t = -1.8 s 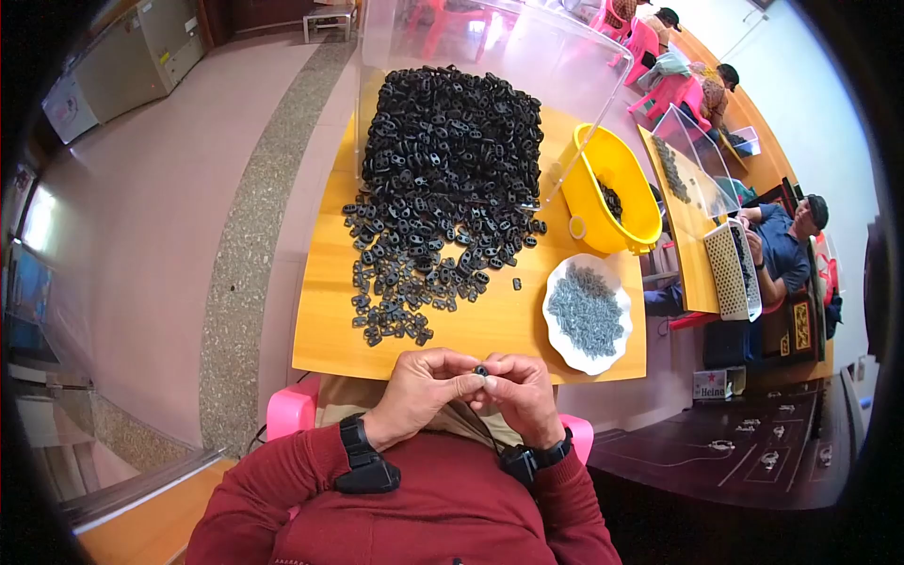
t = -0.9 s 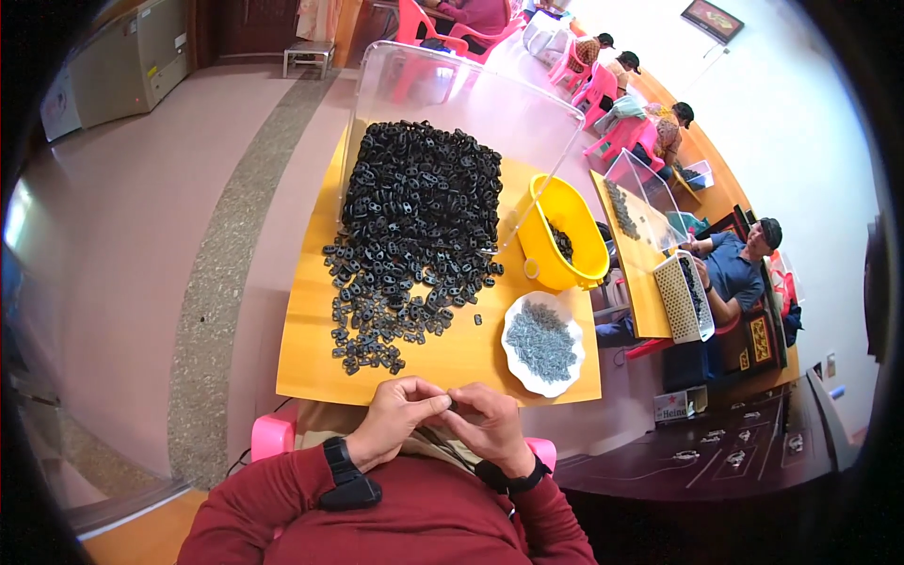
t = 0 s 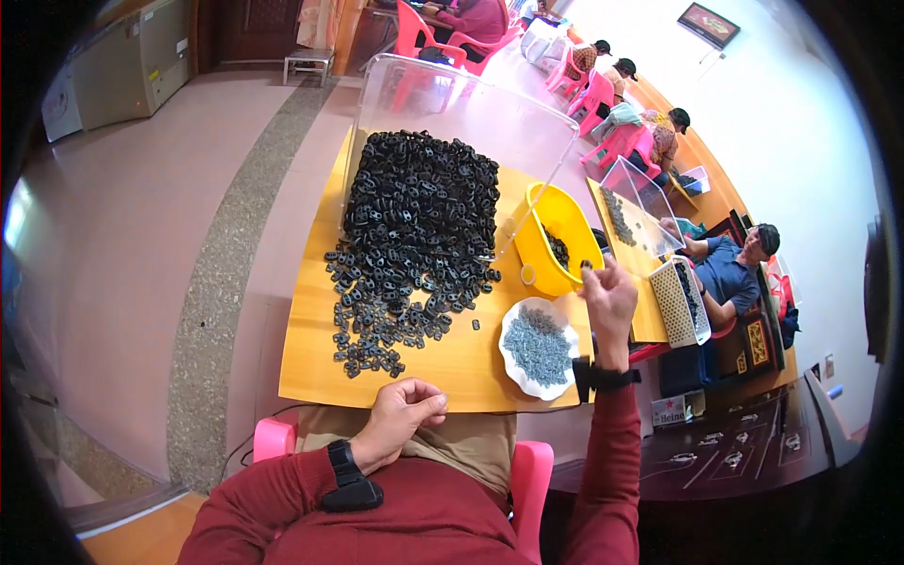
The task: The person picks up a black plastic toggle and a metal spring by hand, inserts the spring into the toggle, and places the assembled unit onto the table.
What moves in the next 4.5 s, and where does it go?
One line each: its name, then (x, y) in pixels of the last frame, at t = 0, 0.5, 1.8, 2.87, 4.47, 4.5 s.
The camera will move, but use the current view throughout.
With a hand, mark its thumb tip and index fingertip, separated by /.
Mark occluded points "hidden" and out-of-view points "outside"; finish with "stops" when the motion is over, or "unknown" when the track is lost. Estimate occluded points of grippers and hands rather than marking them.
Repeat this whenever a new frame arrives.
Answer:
flat black toggle insert: (476, 323) (474, 324) hidden hidden (443, 396) (442, 396)
right hand: (582, 278)/(587, 270) (485, 334)/(484, 321) (458, 410)/(460, 403) (528, 363)/(532, 361) (454, 400)/(451, 398) (454, 401)/(450, 398)

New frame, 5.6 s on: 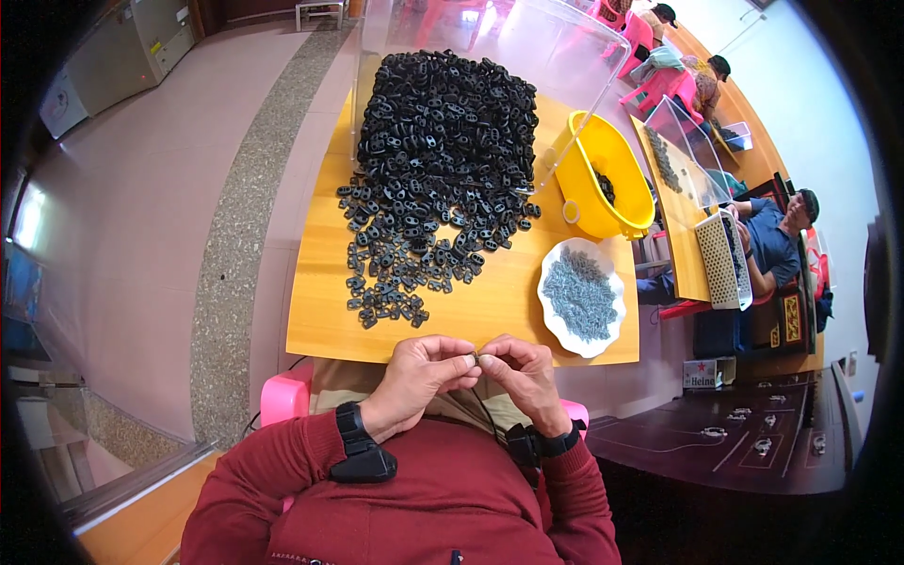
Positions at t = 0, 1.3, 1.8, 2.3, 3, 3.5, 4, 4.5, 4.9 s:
flat black toggle insert: (473, 355) (472, 352) (462, 341) (457, 336) (445, 321) stops
small metal spring: (477, 357) (477, 354) (470, 339) (465, 333) hidden hidden hidden hidden hidden
black plastic toggle: hidden hidden hidden (455, 253) (467, 327) (457, 329) (462, 331) stops
left hand: (468, 359)/(473, 351) (468, 355)/(472, 347) (459, 344)/(461, 336) (455, 339)/(455, 332) (440, 326)/(440, 317) stops
right hand: (485, 359)/(480, 356) (484, 356)/(479, 354) (484, 284)/(485, 272) (469, 259)/(469, 246) (478, 332)/(469, 324) (465, 339)/(457, 319) stops

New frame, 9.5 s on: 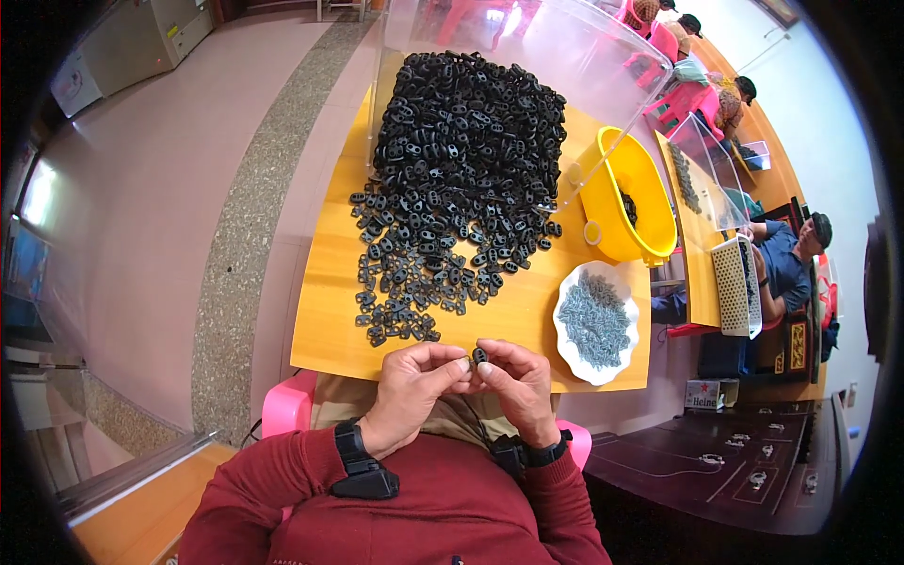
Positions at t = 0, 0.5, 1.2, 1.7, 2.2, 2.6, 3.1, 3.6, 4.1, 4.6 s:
black plastic toggle: (480, 356) (478, 360) (481, 367) (504, 355) (654, 216) hidden hidden hidden hidden hidden
right hand: (484, 366)/(479, 343) (481, 372)/(478, 347) (483, 381)/(481, 357) (509, 366)/(505, 345) (664, 233)/(666, 219) (500, 304)/(501, 291) (501, 306)/(500, 294) (500, 311)/(505, 302) (481, 365)/(479, 357) (570, 348)/(574, 338)

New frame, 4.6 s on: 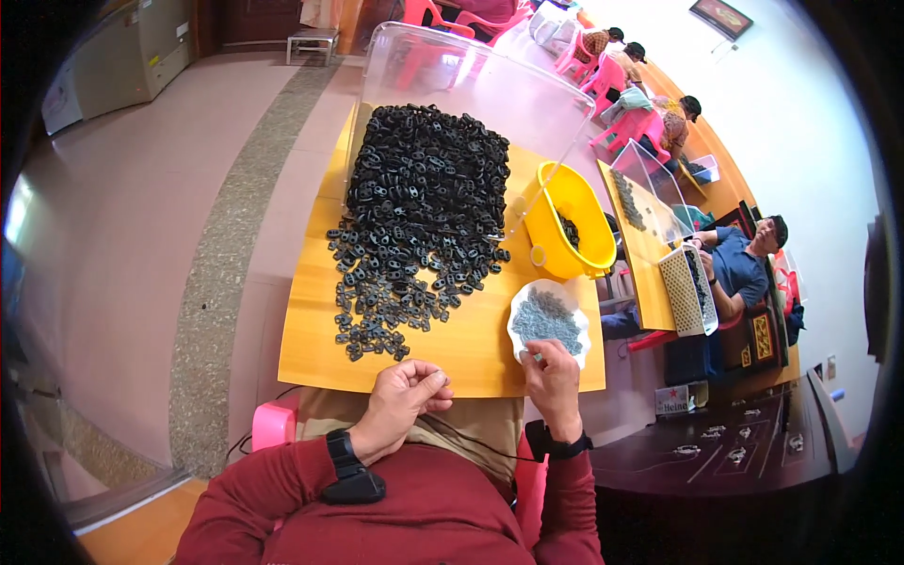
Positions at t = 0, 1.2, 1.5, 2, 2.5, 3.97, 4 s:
small metal spring: hidden hidden hidden (475, 377) (453, 382) stops
right hand: (527, 356)/(530, 346) (549, 341)/(551, 339) (555, 338)/(556, 341) (487, 374)/(481, 372) (463, 382)/(458, 376) stops

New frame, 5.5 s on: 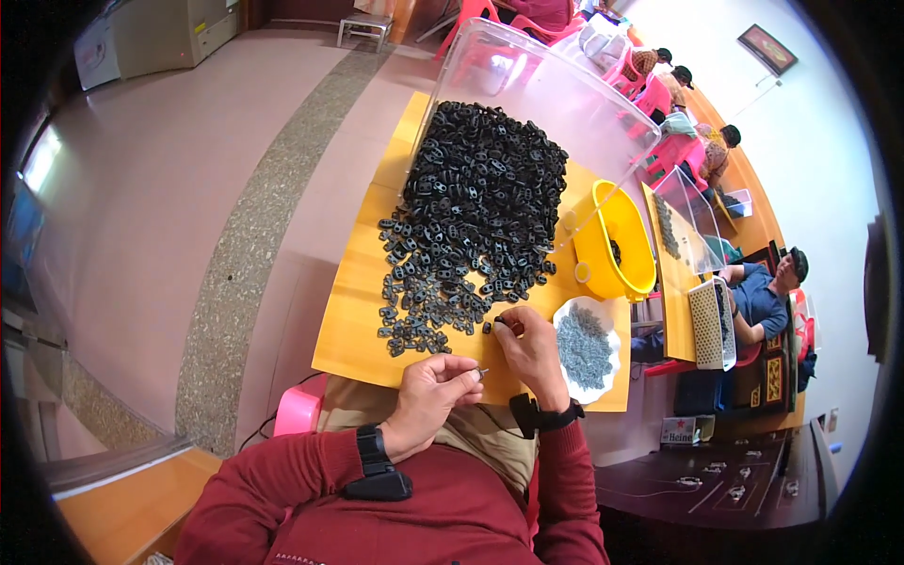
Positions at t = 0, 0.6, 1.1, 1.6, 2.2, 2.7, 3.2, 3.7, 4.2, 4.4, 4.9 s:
black plastic toggle: (499, 321) (477, 371) (477, 375) (481, 374) stops
right hand: (500, 327)/(505, 320) (484, 380)/(479, 366) (483, 384)/(478, 367) (485, 384)/(481, 367) (484, 383)/(482, 365) (483, 385)/(480, 368) (488, 382)/(484, 364) stops

